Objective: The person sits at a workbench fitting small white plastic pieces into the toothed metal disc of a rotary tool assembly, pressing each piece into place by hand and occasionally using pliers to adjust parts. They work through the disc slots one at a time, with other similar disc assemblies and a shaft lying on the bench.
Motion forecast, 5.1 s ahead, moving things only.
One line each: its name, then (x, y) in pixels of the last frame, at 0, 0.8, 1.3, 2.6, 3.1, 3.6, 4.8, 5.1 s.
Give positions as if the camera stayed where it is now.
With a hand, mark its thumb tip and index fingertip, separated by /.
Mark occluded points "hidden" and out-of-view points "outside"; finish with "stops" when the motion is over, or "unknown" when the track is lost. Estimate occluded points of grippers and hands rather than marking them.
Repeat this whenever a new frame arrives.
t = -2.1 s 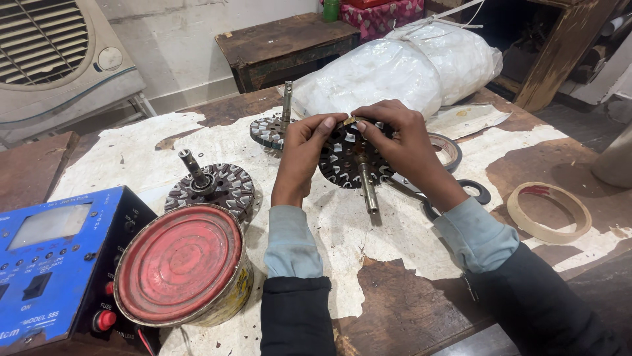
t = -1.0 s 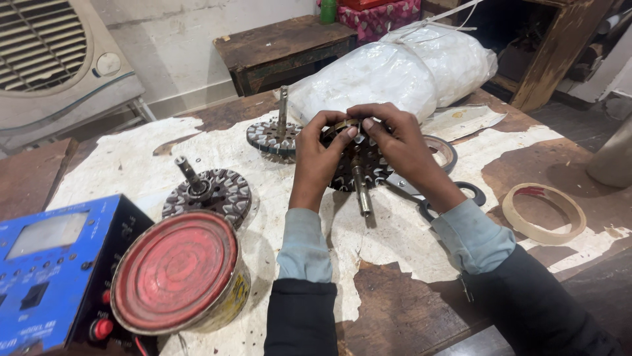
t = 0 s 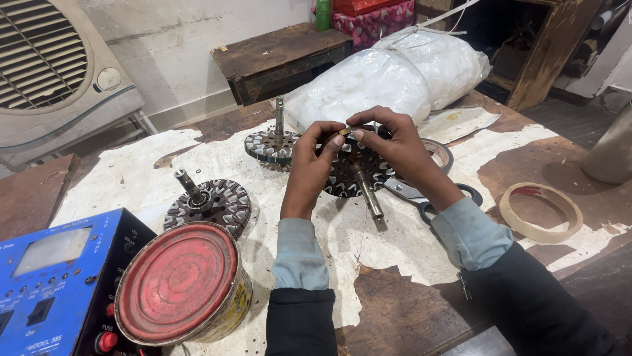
toothed metal disc with shaft: (357, 161) (359, 162) (359, 162) (356, 162) (356, 162) (357, 163) (325, 161) (339, 162)
left hand: (344, 136)/(346, 129) (360, 135)/(344, 133) (360, 135)/(349, 134) (355, 141)/(345, 134) (354, 141)/(345, 134) (357, 141)/(345, 134) (314, 132)/(310, 128) (345, 136)/(338, 131)
right hand: (356, 136)/(350, 125) (366, 130)/(359, 118) (364, 129)/(360, 119) (360, 136)/(360, 124) (360, 135)/(360, 124) (360, 136)/(362, 125) (427, 167)/(430, 158) (415, 155)/(417, 150)

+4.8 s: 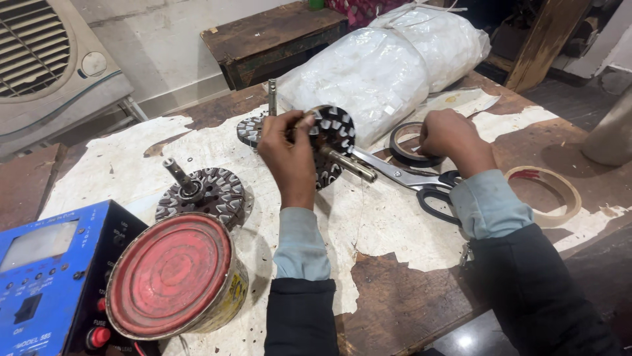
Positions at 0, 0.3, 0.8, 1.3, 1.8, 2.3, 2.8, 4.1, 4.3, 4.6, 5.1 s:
toothed metal disc with shaft: (321, 147) (336, 148) (351, 164) stops
small white plastic piece: hidden (412, 144) (361, 97) (351, 98) (352, 101) (352, 104) (354, 111) (366, 107) (361, 109) (358, 108) (359, 95)
left hand: (309, 117)/(305, 113) (341, 121)/(333, 116) (364, 131)/(355, 101) (348, 101)/(345, 95) (347, 102)/(348, 96) (344, 102)/(350, 91) (349, 108)/(351, 100) (364, 105)/(363, 106) (356, 104)/(359, 104) (355, 105)/(358, 105) (361, 113)/(358, 103)
right hand: (424, 151)/(427, 143) (412, 140)/(413, 134) (370, 94)/(363, 85) (361, 102)/(358, 82) (359, 103)/(355, 91) (357, 111)/(355, 93) (360, 120)/(352, 98) (364, 115)/(362, 105) (367, 118)/(361, 103) (367, 109)/(357, 102) (368, 103)/(357, 94)

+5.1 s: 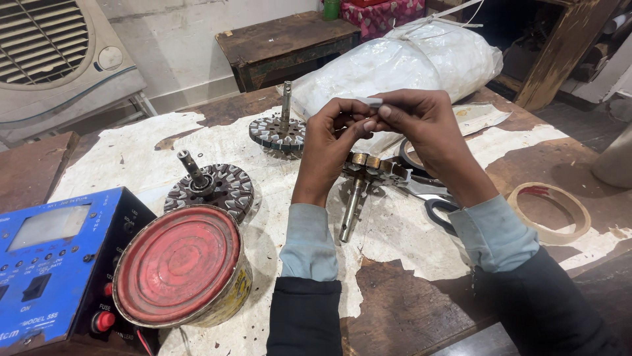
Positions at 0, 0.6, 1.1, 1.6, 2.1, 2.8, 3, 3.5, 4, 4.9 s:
small white plastic piece: (371, 103) (365, 106) (364, 113) (360, 116) (356, 121) (359, 117) (362, 110) (364, 113) (365, 117) (365, 118)
left hand: (372, 121)/(369, 110) (361, 107)/(362, 107) (359, 108)/(361, 106) (357, 114)/(353, 103) (351, 114)/(337, 102) (357, 109)/(357, 112) (356, 111)/(353, 101) (358, 109)/(360, 106) (356, 108)/(362, 106) (358, 115)/(361, 105)
right hand: (379, 112)/(369, 102) (377, 111)/(371, 103) (376, 114)/(371, 108) (367, 119)/(360, 116) (361, 125)/(357, 118) (368, 125)/(365, 114) (370, 119)/(370, 102) (370, 115)/(367, 107) (371, 114)/(366, 106) (371, 127)/(370, 109)

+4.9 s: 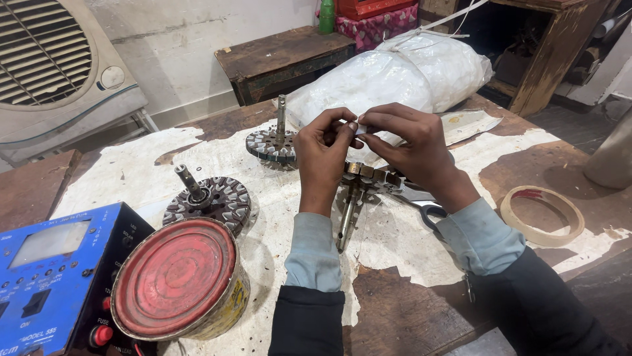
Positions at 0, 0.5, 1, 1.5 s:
left hand: (352, 124)/(356, 115) (358, 119)/(364, 110) stops
right hand: (366, 137)/(364, 118) (371, 123)/(371, 114) stops

